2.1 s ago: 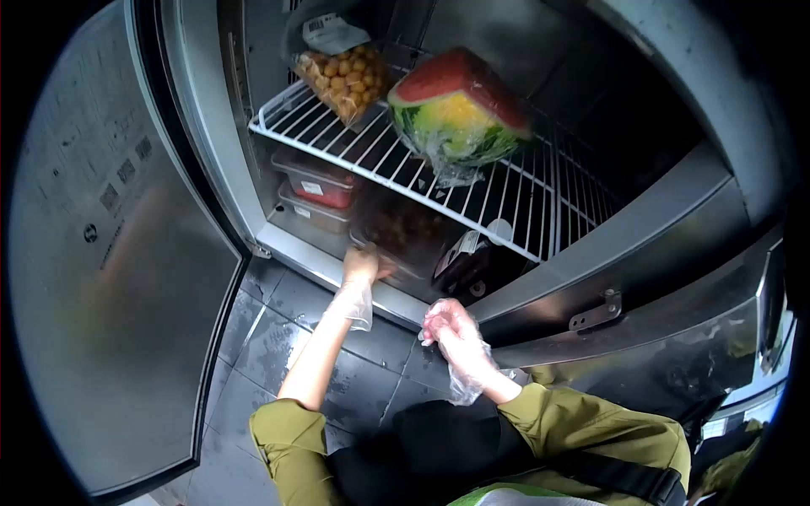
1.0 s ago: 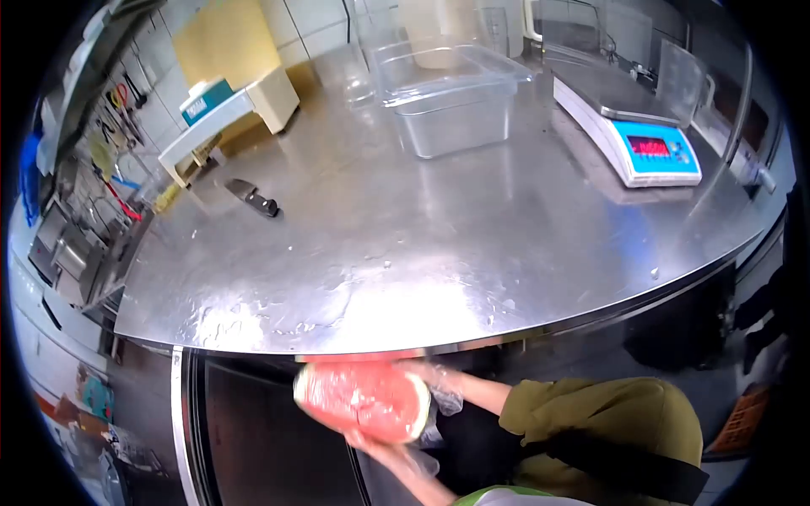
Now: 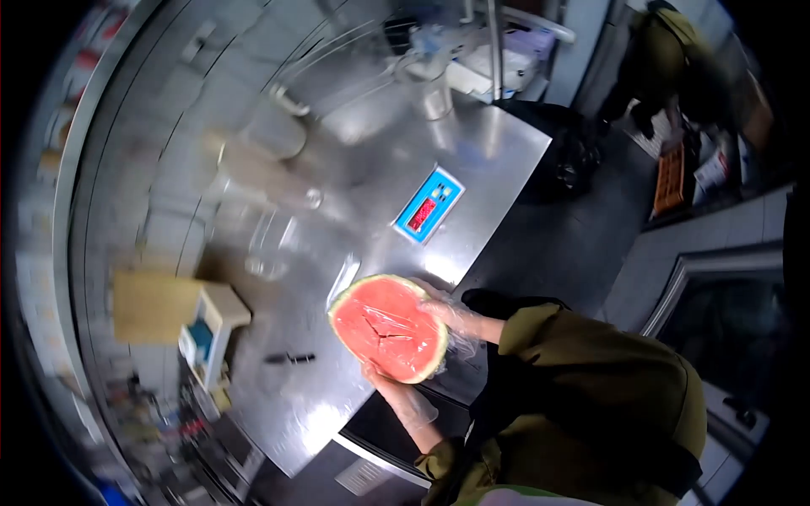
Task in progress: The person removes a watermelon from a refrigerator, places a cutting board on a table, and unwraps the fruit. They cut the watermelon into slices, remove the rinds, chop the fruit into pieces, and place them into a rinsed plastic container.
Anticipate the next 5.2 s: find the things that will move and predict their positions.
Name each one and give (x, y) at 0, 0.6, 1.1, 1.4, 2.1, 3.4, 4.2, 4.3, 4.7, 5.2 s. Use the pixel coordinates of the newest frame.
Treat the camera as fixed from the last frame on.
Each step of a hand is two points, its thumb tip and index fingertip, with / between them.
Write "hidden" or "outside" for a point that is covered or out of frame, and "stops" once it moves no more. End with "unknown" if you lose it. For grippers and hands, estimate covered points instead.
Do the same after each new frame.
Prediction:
cut watermelon: (387, 329) (397, 280) (384, 295) (395, 287) (395, 287) (389, 288) stops
steel refrigerator door: (383, 436) (393, 437) (406, 430) (403, 395) hidden hidden hidden hidden hidden hidden
small black-handled knife: (290, 359) (290, 359) (290, 359) (290, 359) (290, 359) (292, 353) (287, 294) stops
yellow cutting board: (152, 305) (152, 305) (152, 305) (152, 305) (152, 305) (152, 305) (146, 317) (144, 317) (145, 332) (120, 439)
clear plastic wrap: (387, 329) (399, 279) (390, 295) (399, 286) (397, 285) (393, 290) stops
left hand: (366, 364)/(370, 341) (359, 451)/(351, 459) (427, 453)/(418, 462) (420, 392)/(437, 391) (386, 390)/(392, 386) (291, 364)/(305, 368) (125, 311)/(111, 314) (123, 314)/(107, 315) (131, 332)/(123, 323) (116, 442)/(114, 446)
right hand: (419, 305)/(407, 280) (428, 270)/(423, 273) (393, 272)/(383, 272) (401, 253)/(396, 271) (399, 247)/(397, 270) (406, 275)/(405, 275) (455, 307)/(466, 297) (438, 338)/(449, 325) (276, 386)/(280, 377) (204, 401)/(205, 387)

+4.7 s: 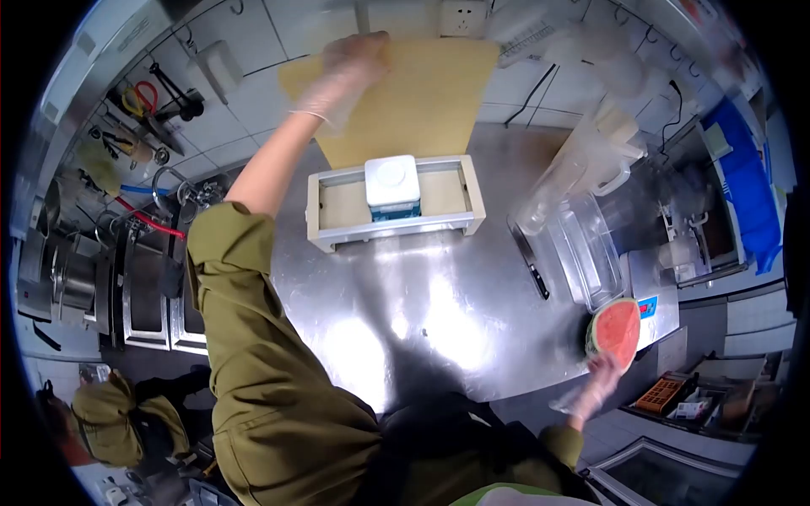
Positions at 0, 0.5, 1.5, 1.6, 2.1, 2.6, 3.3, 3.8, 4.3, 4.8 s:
cut watermelon: (614, 335) (614, 335) (614, 335) (614, 335) (614, 335) (616, 350) (440, 333) (429, 321) stops
yellow cutting board: (395, 99) (370, 133) (422, 337) stops
clear plastic wrap: (611, 338) (611, 338) (611, 338) (611, 338) (611, 338) (614, 349) (437, 333) (429, 325) (437, 324) (413, 292)
left hand: (383, 68)/(383, 44) (155, 195)/(116, 209) (346, 360)/(349, 366) (342, 350)/(344, 360) (546, 355)/(540, 348) (606, 353)/(593, 336) (407, 337)/(400, 323) (382, 341)/(396, 339) (373, 351)/(380, 345) (325, 295)/(331, 289)
right hand: (607, 361)/(606, 354) (405, 286)/(403, 261) (492, 310)/(500, 308) (492, 304)/(498, 303) (646, 357)/(644, 356) (643, 346)/(632, 335) (484, 319)/(479, 303) (467, 316)/(462, 305) (503, 288)/(497, 286) (502, 236)/(496, 237)

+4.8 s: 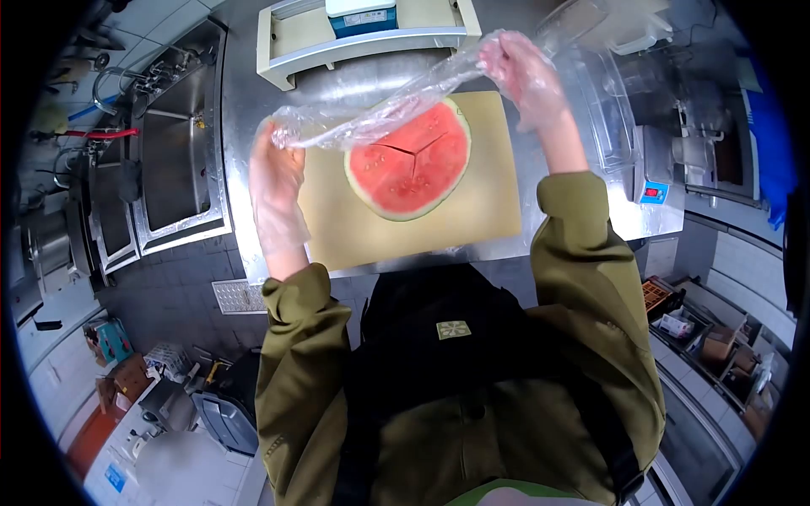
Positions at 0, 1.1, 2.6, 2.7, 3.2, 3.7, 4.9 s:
clear plastic wrap: (386, 111) (417, 52) (451, 62) stops
left hand: (268, 124)/(277, 116) (344, 63)/(338, 67) (349, 182)/(368, 174) (344, 171)/(358, 163) (478, 218)/(448, 183) (306, 279)/(301, 285) (94, 276)/(98, 276)
right hand: (506, 39)/(497, 40) (517, 5)/(516, 8) (455, 102)/(445, 95) (459, 109)/(446, 95) (520, 111)/(495, 85) (255, 156)/(226, 165) unknown

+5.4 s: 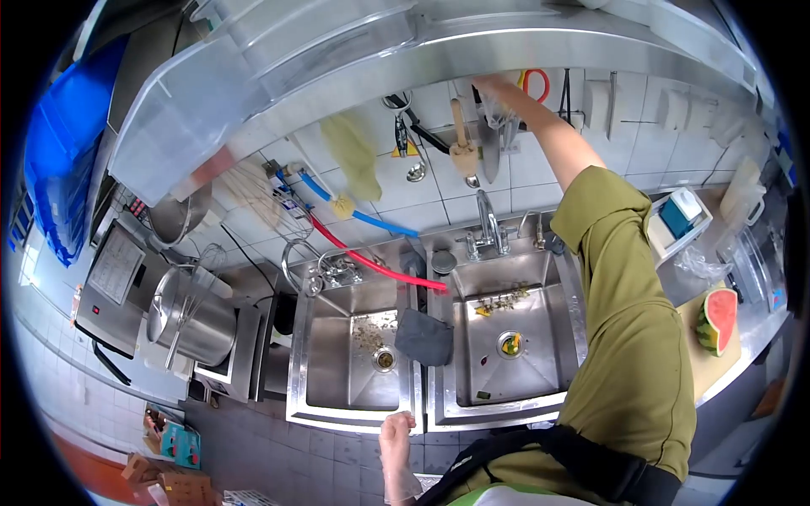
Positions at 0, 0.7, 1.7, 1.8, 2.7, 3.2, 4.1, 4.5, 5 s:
long black-handled chef's knife: (489, 142) (486, 119) (489, 120) (491, 124) (615, 276) (651, 323) (674, 373) (735, 362) (728, 312)
left hand: (402, 417)/(408, 421) (499, 127)/(502, 132) (513, 147)/(511, 142) (507, 168)/(509, 168) (533, 109)/(505, 103) (572, 224)/(565, 210) (660, 445)/(657, 434) (736, 415)/(735, 402) (709, 330)/(696, 327)
right hand: (461, 80)/(466, 84) (457, 78)/(462, 69) (476, 97)/(471, 85) (478, 97)/(476, 80) (640, 259)/(655, 254) (724, 340)/(722, 342) (658, 463)/(655, 446) (732, 420)/(733, 411) (746, 350)/(738, 359)

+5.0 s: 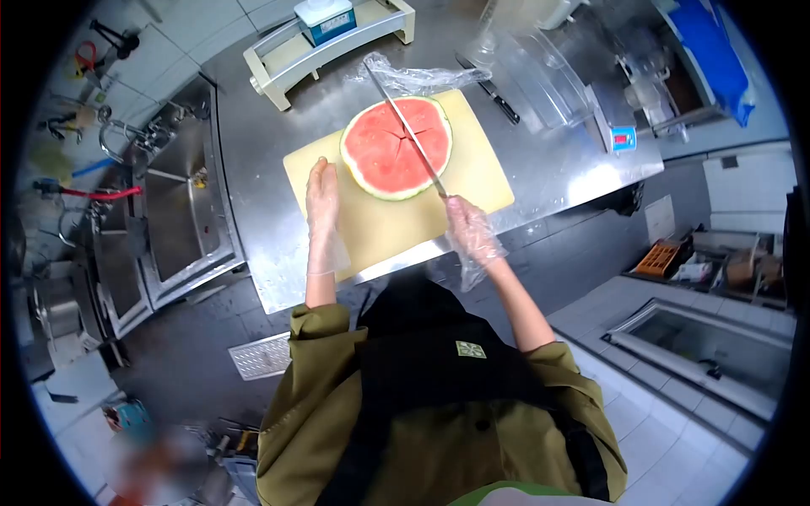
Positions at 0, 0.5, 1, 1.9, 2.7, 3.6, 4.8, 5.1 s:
cut watermelon: (396, 148) (396, 148) (396, 148) (389, 135) (376, 144) (368, 167) (363, 182) (360, 180)
long black-handled chef's knife: (409, 133) (410, 142) (408, 151) (398, 144) (381, 148) (376, 142) (407, 131) (392, 119)
left hand: (329, 167)/(323, 161) (393, 69)/(385, 65) (381, 89)/(368, 104) (336, 141)/(327, 148) (316, 156)/(322, 157) (319, 157)/(325, 155) stops
right hand: (450, 200)/(448, 211) (450, 194)/(448, 206) (456, 177)/(455, 184) (441, 183)/(453, 179) (429, 176)/(436, 173) (424, 176)/(424, 170) (418, 191)/(415, 181) (409, 174)/(404, 164)

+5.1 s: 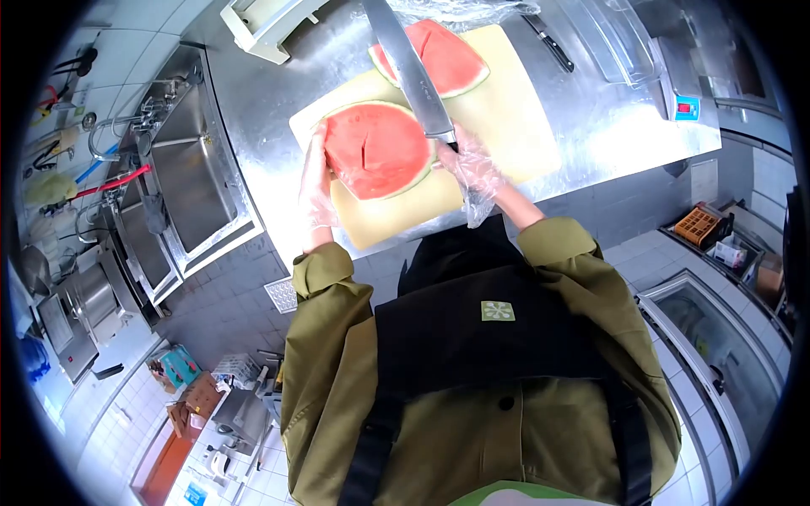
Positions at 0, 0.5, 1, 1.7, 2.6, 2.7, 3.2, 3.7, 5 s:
long black-handled chef's knife: (413, 73) (409, 102) (377, 148) (367, 142) (359, 152) (360, 153) (387, 142) (379, 148) (373, 150)
left hand: (323, 126)/(335, 120) (330, 155)/(333, 146) (326, 162)/(333, 157) (321, 167)/(332, 165) (398, 175)/(368, 179) (404, 180)/(369, 183) (336, 182)/(323, 185) (323, 106)/(324, 117) (318, 91)/(313, 99)
right hand: (436, 144)/(430, 129) (462, 179)/(467, 162) (435, 196)/(446, 192) (426, 175)/(434, 171) (419, 182)/(424, 177) (419, 187)/(425, 182) (441, 178)/(450, 174) (450, 170)/(453, 166) (446, 165)/(447, 160)

